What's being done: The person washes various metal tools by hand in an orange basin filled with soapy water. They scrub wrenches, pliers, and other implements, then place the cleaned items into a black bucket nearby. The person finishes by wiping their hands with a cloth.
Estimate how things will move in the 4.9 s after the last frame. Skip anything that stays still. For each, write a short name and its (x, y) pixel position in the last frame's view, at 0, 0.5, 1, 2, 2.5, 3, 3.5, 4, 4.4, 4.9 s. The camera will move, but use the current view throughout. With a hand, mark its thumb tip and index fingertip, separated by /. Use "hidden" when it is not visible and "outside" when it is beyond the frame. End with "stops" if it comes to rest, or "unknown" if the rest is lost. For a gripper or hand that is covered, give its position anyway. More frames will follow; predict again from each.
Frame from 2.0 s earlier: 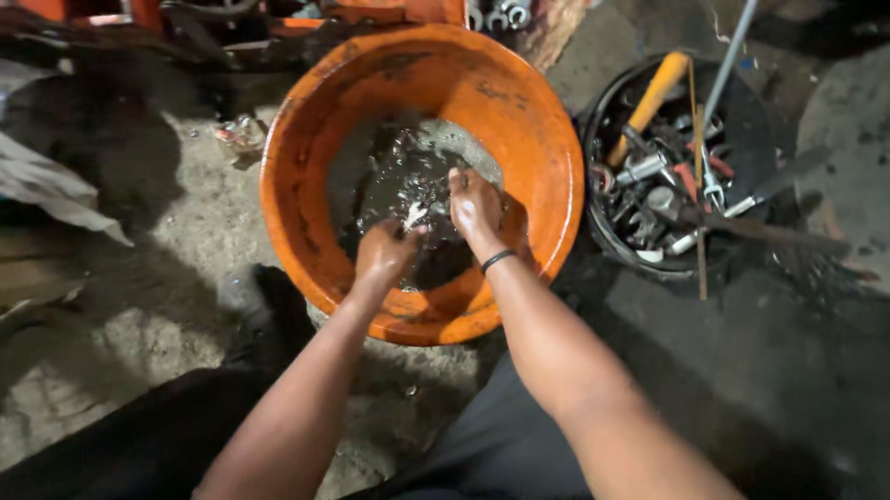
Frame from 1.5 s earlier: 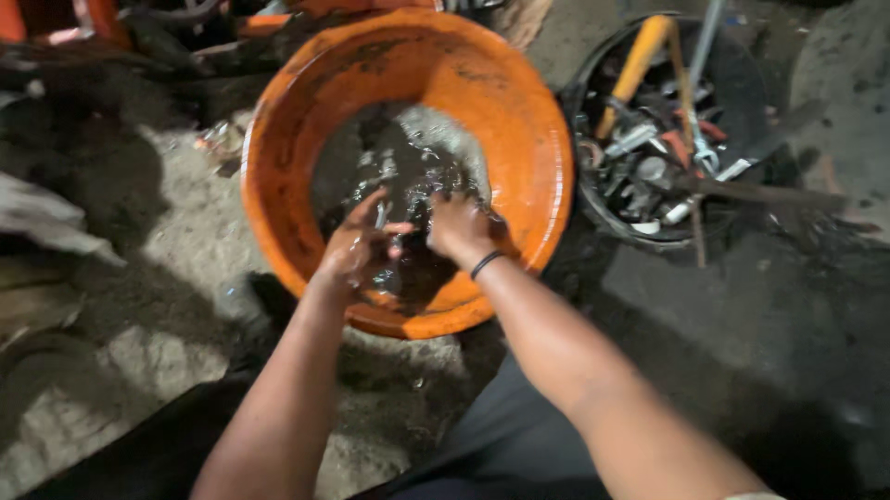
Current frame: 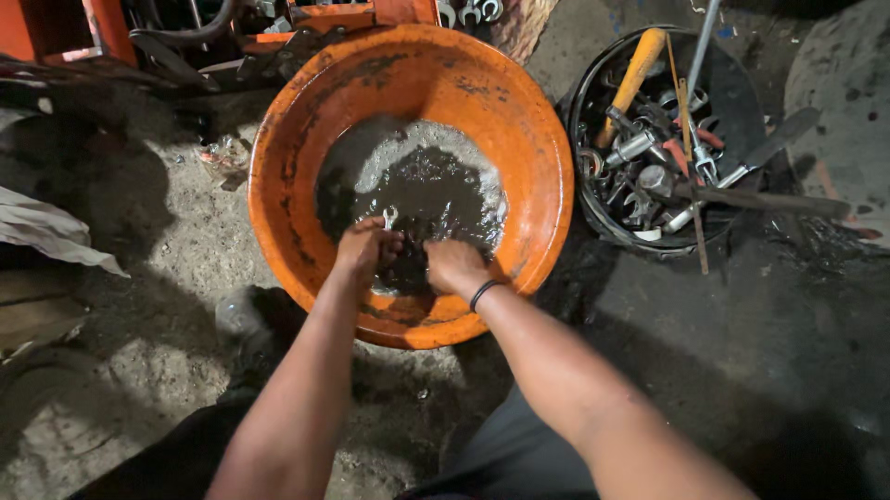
small open-end wrench: (388, 219) (403, 224) (422, 222) (413, 219) (409, 218) (410, 168) outside outside hidden hidden
dark scrubbing rag: (439, 236) (419, 225) (431, 207) (391, 251) (434, 214) (463, 216) stops
left hand: (388, 233)/(385, 220) (396, 232)/(403, 221) (418, 230)/(416, 225) (380, 223)/(391, 215) (406, 224)/(396, 221) (417, 181)/(422, 184) (421, 235)/(434, 205) (414, 232)/(429, 203) (426, 238)/(434, 203) (439, 257)/(439, 206)
right hand: (440, 261)/(430, 242) (420, 243)/(423, 225) (428, 195)/(437, 207) (384, 239)/(397, 207) (444, 225)/(449, 212) (421, 225)/(421, 223) (517, 20)/(504, 37) outside (582, 48)/(587, 54) (590, 183)/(596, 179)

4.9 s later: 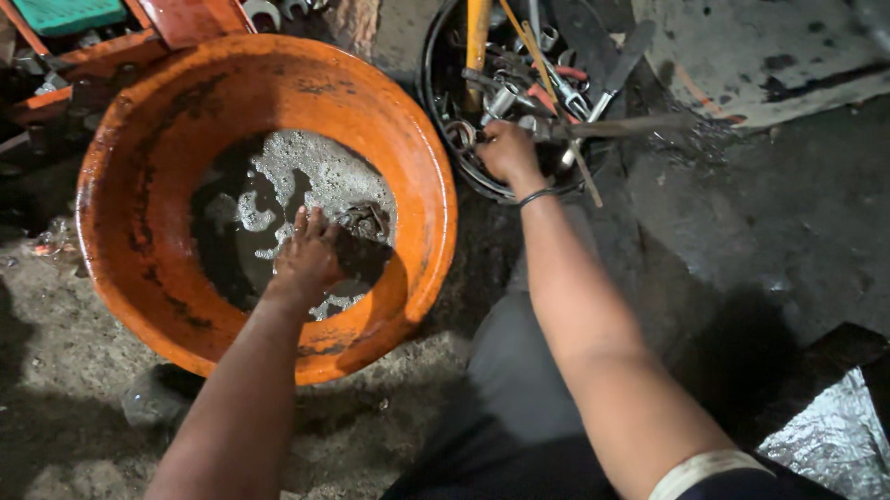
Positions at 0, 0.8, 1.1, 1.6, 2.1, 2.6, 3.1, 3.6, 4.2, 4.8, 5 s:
long ring wrench: hidden hidden hidden hidden hidden (504, 124) (424, 179) (339, 176) (320, 214) (301, 244) (274, 237)
left hand: (355, 272)/(337, 221) (358, 275)/(337, 225) (346, 268)/(337, 225) (318, 209)/(326, 209) (349, 245)/(326, 236) (344, 231)/(346, 233) (345, 160)/(375, 170) (306, 215)/(316, 215) (298, 212)/(297, 208) (330, 225)/(318, 230) (305, 219)/(289, 225)
right hand: (478, 146)/(482, 141) (475, 135)/(474, 135) (516, 98)/(515, 99) (394, 146)/(395, 147) (457, 133)/(461, 131) (493, 100)/(495, 111) (432, 127)/(430, 145) (460, 118)/(467, 123) (470, 122)/(480, 128) (423, 124)/(443, 137) (411, 139)/(434, 141)

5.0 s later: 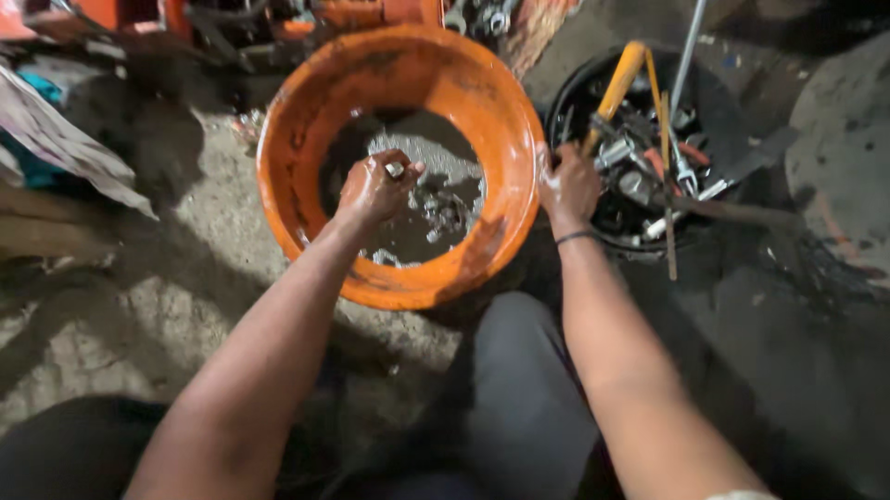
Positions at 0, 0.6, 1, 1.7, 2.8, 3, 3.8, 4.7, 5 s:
long ring wrench: (395, 171) (438, 115) (438, 127) (442, 151) (405, 171) (391, 183) (346, 213) (243, 169) (282, 205)
left hand: (426, 167)/(410, 168) (463, 128)/(447, 128) (455, 139)/(444, 137) (452, 170)/(451, 154) (432, 179)/(422, 177) (419, 190)/(412, 184) (366, 213)/(359, 206) (267, 166)/(258, 162) (297, 209)/(293, 191)
right hand: (539, 149)/(558, 160) (517, 153)/(546, 143) (543, 156)/(552, 158) (564, 186)/(579, 192) (549, 195)/(569, 203) (540, 189)/(564, 197) (545, 197)/(551, 201) (554, 114)/(566, 110) (534, 183)/(559, 196)

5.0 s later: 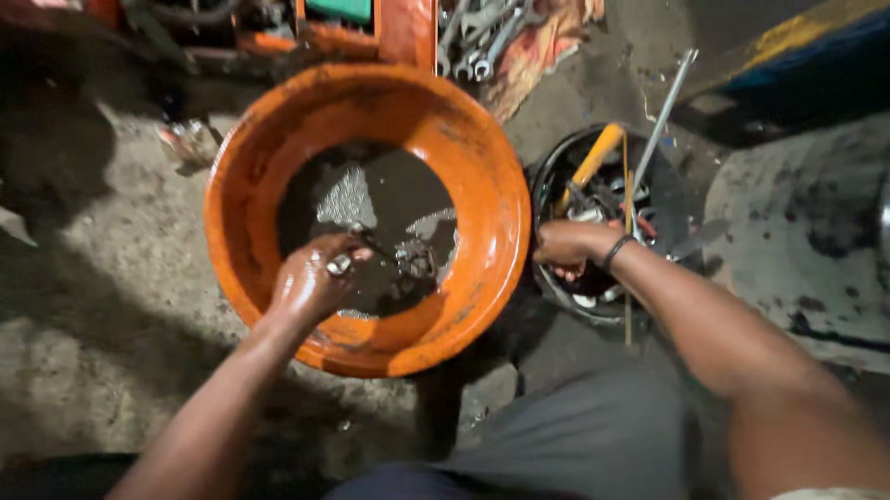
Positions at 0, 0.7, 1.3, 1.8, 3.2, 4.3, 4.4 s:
long ring wrench: (348, 256) (365, 267) (375, 294) (369, 257) (392, 280) (422, 276) (418, 278)
metal hammer: (639, 271) (639, 271) (639, 271) (639, 271) (669, 309) (676, 386) (581, 392)
left hand: (362, 261)/(357, 244) (373, 248)/(365, 263) (384, 281)/(377, 284) (379, 258)/(376, 261) (403, 273)/(401, 278) (430, 276)/(425, 279) (429, 276)/(425, 276)
right hand: (536, 256)/(555, 269) (575, 267)/(582, 279) (585, 293)/(589, 288) (617, 320)/(614, 314) (686, 349)/(686, 340) (650, 374)/(658, 381) (678, 356)/(689, 355)

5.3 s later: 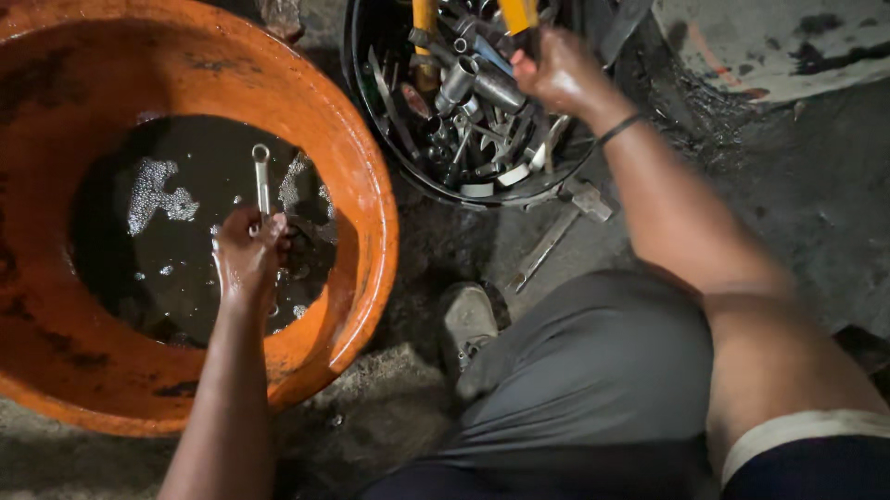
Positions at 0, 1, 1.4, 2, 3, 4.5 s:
long ring wrench: (266, 215) (207, 248) (223, 273) (215, 262) (229, 228) (202, 249)
red-handled pliers: (520, 58) (231, 263) (227, 288) (190, 242) (200, 257) (195, 236)
yellow-handled black blade: (519, 17) (259, 182) (246, 196) (248, 247) (267, 211) outside
thin hacksaw blade: (542, 69) (250, 238) (245, 238) outside (216, 192) hidden
silver rod with clevis end: hidden (331, 251) (301, 256) (224, 75) outside outside
left hand: (281, 216)/(276, 218) (209, 227)/(238, 232) (236, 247)/(253, 245) (242, 250)/(234, 245) (270, 258)/(258, 258) (233, 247)/(242, 252)
right hand: (518, 67)/(522, 49) (248, 208)/(252, 210) (271, 216)/(273, 215) outside/(222, 5) (258, 183)/(252, 191) outside

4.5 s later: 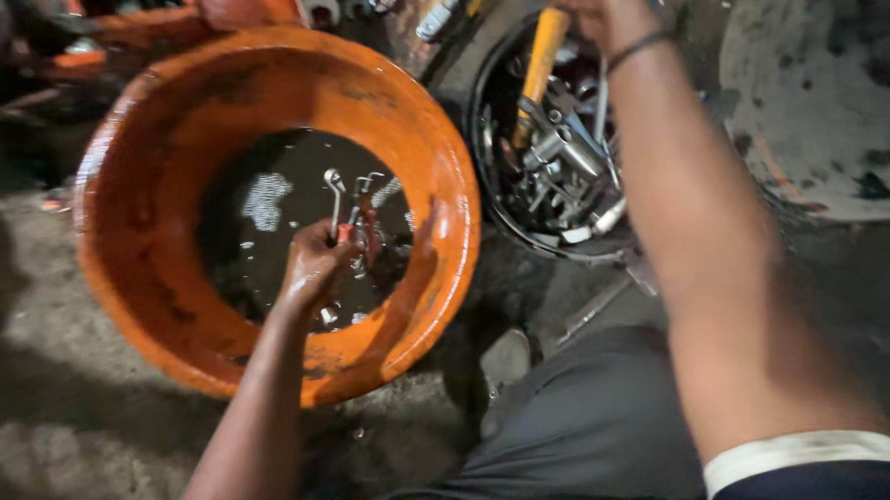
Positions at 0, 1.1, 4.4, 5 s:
long ring wrench: (334, 236) (321, 259) hidden (58, 388)
red-handled pliers: (357, 225) (356, 248) hidden (119, 403)
long steel bar: (602, 108) (650, 103) (259, 277) (259, 277)
left hand: (358, 241)/(362, 247) (338, 258)/(331, 253) unknown
right hand: outside (627, 112)/(633, 123) outside outside

